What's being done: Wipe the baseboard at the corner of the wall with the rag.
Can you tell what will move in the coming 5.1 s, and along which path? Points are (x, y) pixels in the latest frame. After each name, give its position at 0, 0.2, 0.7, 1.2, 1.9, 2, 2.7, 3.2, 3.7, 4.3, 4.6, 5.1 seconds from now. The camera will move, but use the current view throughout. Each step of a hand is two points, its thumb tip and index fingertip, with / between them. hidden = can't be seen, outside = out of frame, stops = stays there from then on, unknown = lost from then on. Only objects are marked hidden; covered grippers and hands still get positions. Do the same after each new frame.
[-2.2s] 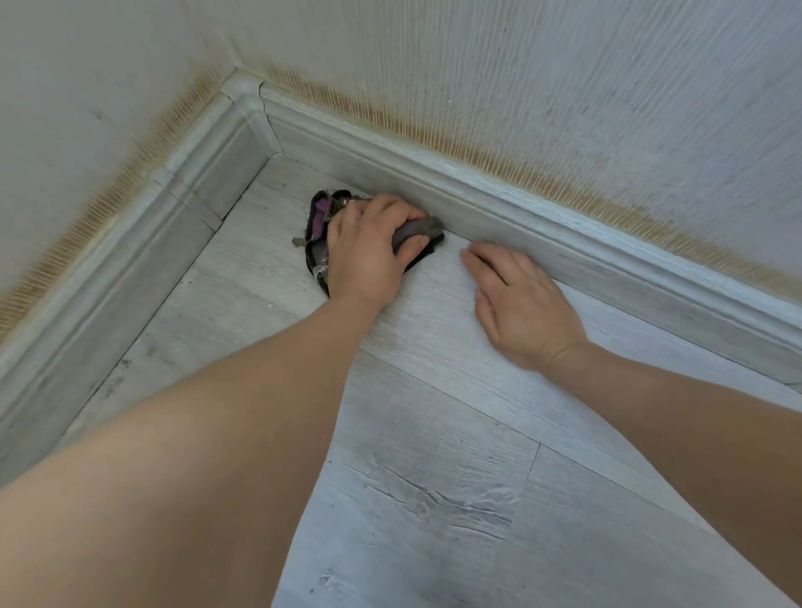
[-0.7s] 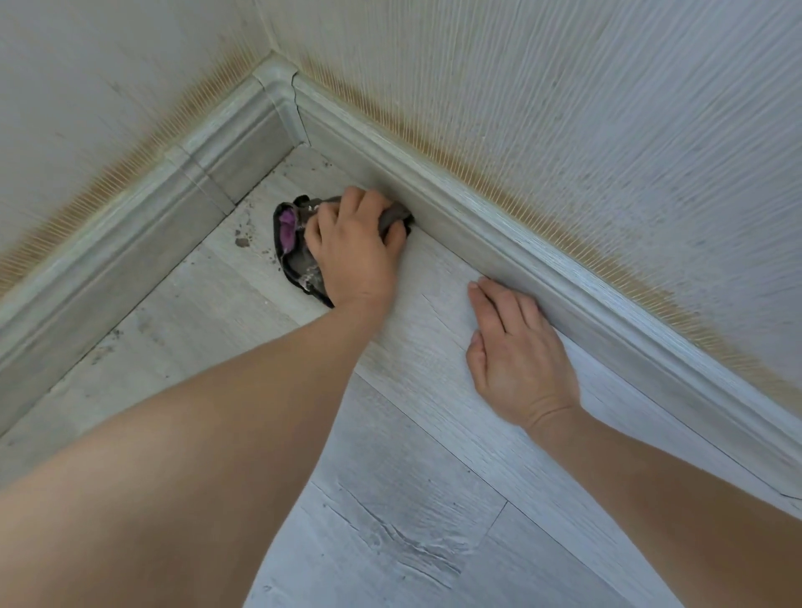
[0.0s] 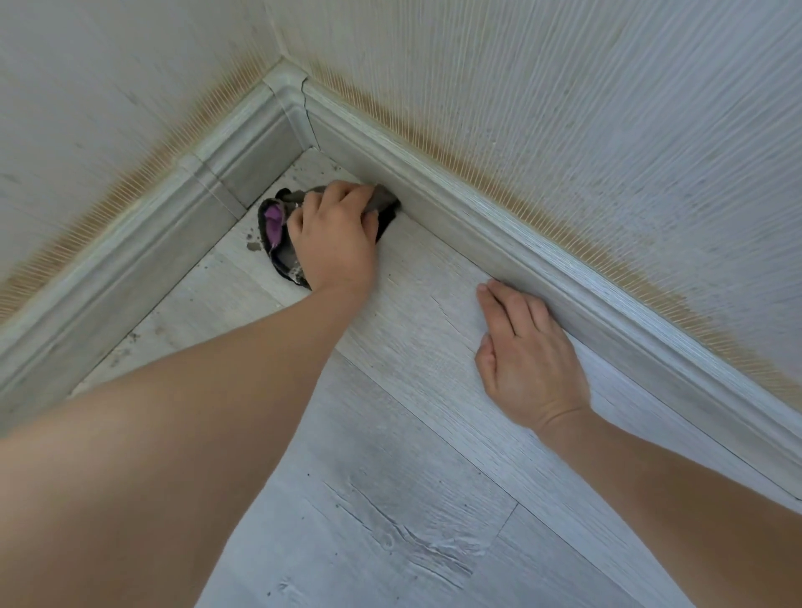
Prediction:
gray and purple rag: (321, 231) (319, 229) (324, 231) (313, 237) (321, 235) (342, 239) (328, 201) (298, 234) (329, 203) (341, 223) (276, 306) (364, 266)
left hand: (365, 204)/(365, 183) (358, 198)/(356, 181) (350, 186)/(329, 173) (222, 344)/(214, 324) (228, 342)/(223, 312) (228, 342)/(223, 312) (228, 342)/(224, 314) (233, 341)/(225, 313) (234, 342)/(225, 314) (232, 343)/(223, 316) stops
right hand: (486, 330)/(489, 286) (486, 330)/(489, 286) (489, 330)/(490, 286) (489, 331)/(489, 289) (311, 212)/(339, 158) (334, 220)/(347, 161) (332, 187)/(307, 141) (296, 228)/(254, 196) (313, 192)/(304, 147) (322, 227)/(314, 174) (275, 300)/(236, 261) (354, 292)/(367, 217)

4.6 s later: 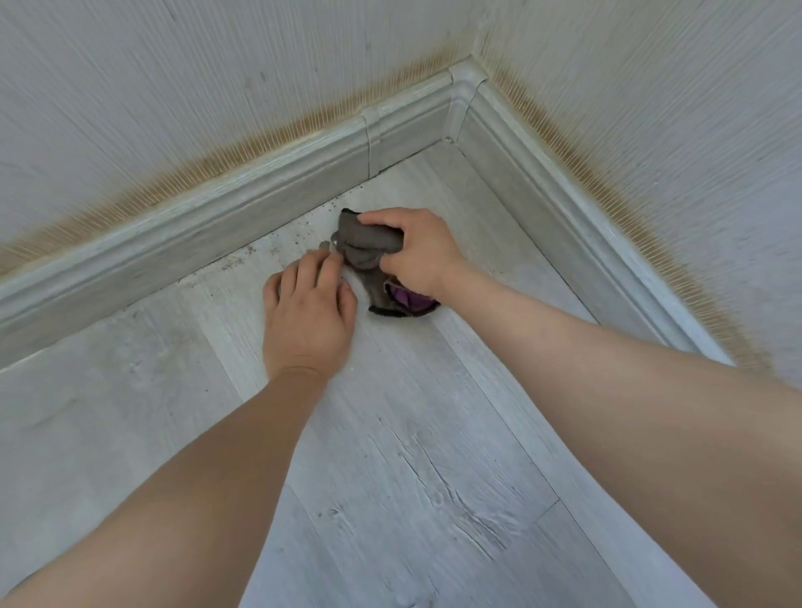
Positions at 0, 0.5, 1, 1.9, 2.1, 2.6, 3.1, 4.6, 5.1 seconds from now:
gray and purple rag: (386, 263) (480, 253) (464, 214) (441, 187) (440, 185) (440, 186) (410, 212) (489, 250) (501, 265)
right hand: (389, 257)/(364, 213) (460, 274)/(493, 213) (444, 231)/(476, 169) (424, 206)/(448, 138) (413, 190)/(440, 143) (420, 197)/(438, 155) (401, 223)/(385, 183) (489, 265)/(490, 212) (515, 285)/(516, 227)

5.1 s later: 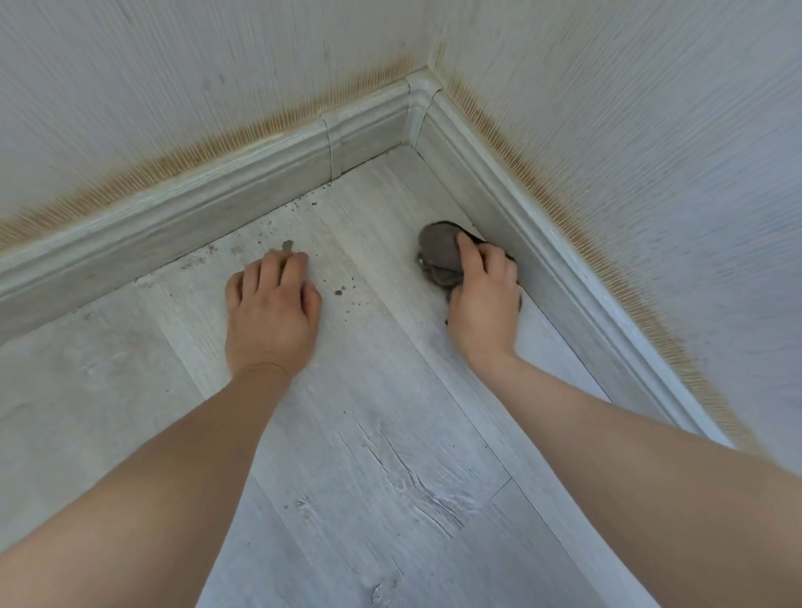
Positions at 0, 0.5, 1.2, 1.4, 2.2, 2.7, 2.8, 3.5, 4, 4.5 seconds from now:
gray and purple rag: (457, 263) (424, 216) (452, 248) (463, 270) (352, 283) (461, 297) (407, 297) (354, 258) (384, 193) (376, 203)
left hand: (301, 282)/(297, 260) (303, 282)/(298, 259) (304, 281)/(298, 258) (304, 280)/(298, 259) (305, 280)/(298, 263) (299, 278)/(299, 260) (286, 280)/(290, 261) (219, 300)/(220, 285) stops
right hand: (471, 281)/(471, 227) (429, 227)/(424, 184) (462, 268)/(458, 218) (469, 292)/(466, 239) (378, 295)/(369, 240) (452, 318)/(477, 265) (399, 326)/(423, 265) (349, 283)/(373, 227) (373, 195)/(369, 159) (373, 199)/(351, 164)

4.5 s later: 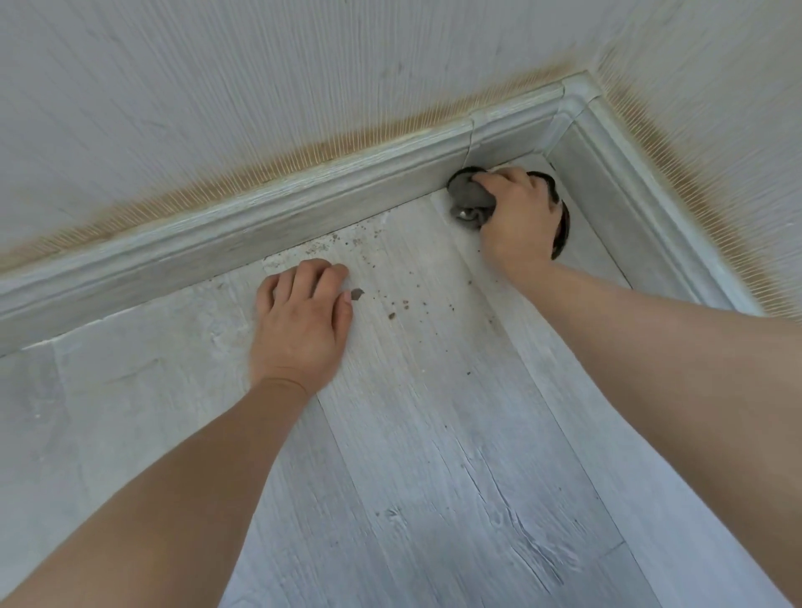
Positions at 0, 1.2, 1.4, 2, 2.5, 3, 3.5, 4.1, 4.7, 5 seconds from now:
gray and purple rag: (499, 211) (533, 196) (527, 189) (538, 212) (540, 227) (536, 196) (534, 198) (542, 235) (555, 299) (465, 318)
left hand: (340, 289)/(339, 274) (339, 290)/(338, 274) (341, 290)/(338, 273) (341, 290)/(337, 272) (340, 291)/(336, 273) (341, 291)/(338, 273) (341, 291)/(339, 274) (343, 292)/(339, 276) (344, 293)/(344, 284) (313, 310)/(320, 296)
right hand: (498, 206)/(479, 168) (543, 190)/(540, 166) (518, 191)/(530, 160) (538, 219)/(538, 171) (536, 225)/(544, 192) (522, 200)/(543, 162) (528, 201)/(524, 149) (544, 242)/(527, 182) (558, 312)/(554, 246) (445, 332)/(472, 259)

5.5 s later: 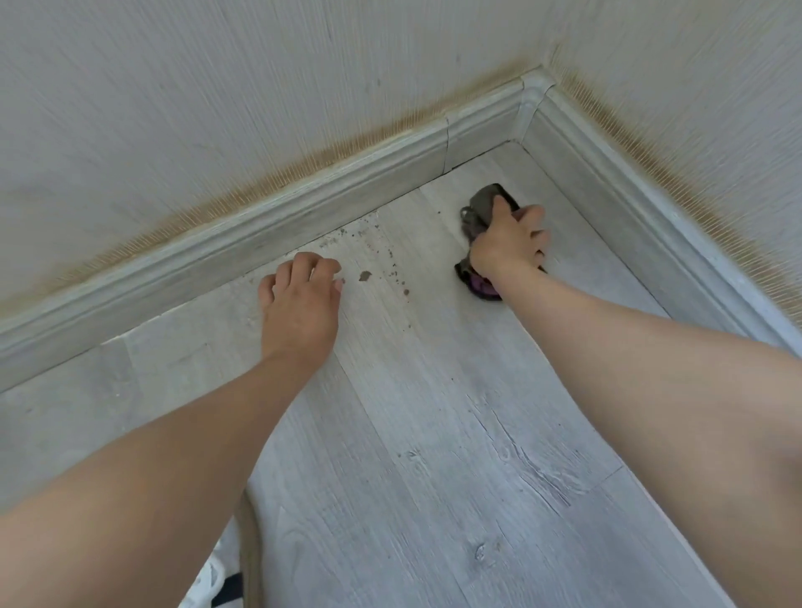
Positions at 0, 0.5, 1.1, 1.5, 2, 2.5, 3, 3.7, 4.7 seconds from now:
gray and purple rag: (493, 239) (446, 272) (387, 283) (401, 279) (408, 240) (376, 258) (349, 271) (321, 286) (320, 282)
left hand: (330, 277)/(331, 264) (339, 292)/(339, 277) (334, 288)/(330, 273) (424, 266)/(397, 233) (431, 226)/(417, 187) (402, 253)/(383, 230) (378, 257)/(351, 233) (359, 276)/(337, 243) (363, 268)/(342, 230)
right hand: (488, 245)/(498, 192) (454, 275)/(436, 224) (388, 255)/(397, 240) (480, 235)/(492, 201) (477, 243)/(491, 211) (479, 239)/(493, 205) stops

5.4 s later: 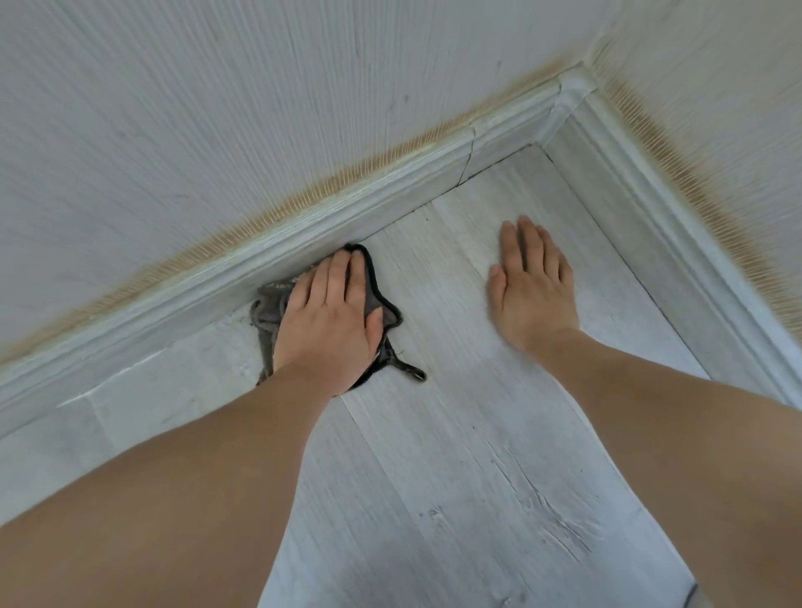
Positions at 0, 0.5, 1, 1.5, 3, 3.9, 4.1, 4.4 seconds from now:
gray and purple rag: (323, 322) (325, 324) (325, 322) (324, 322) (265, 366) (208, 399) (171, 423) (235, 378)
left hand: (378, 302)/(352, 247) (377, 305)/(353, 248) (378, 304)/(350, 248) (378, 296)/(358, 246) (320, 333)/(286, 282) (250, 366)/(228, 317) (213, 378)/(189, 334) (279, 340)/(264, 294)
right hand: (499, 264)/(512, 220) (497, 264)/(511, 220) (419, 272)/(421, 226) (418, 272)/(418, 228) (359, 293)/(364, 244) (349, 298)/(352, 251) stops

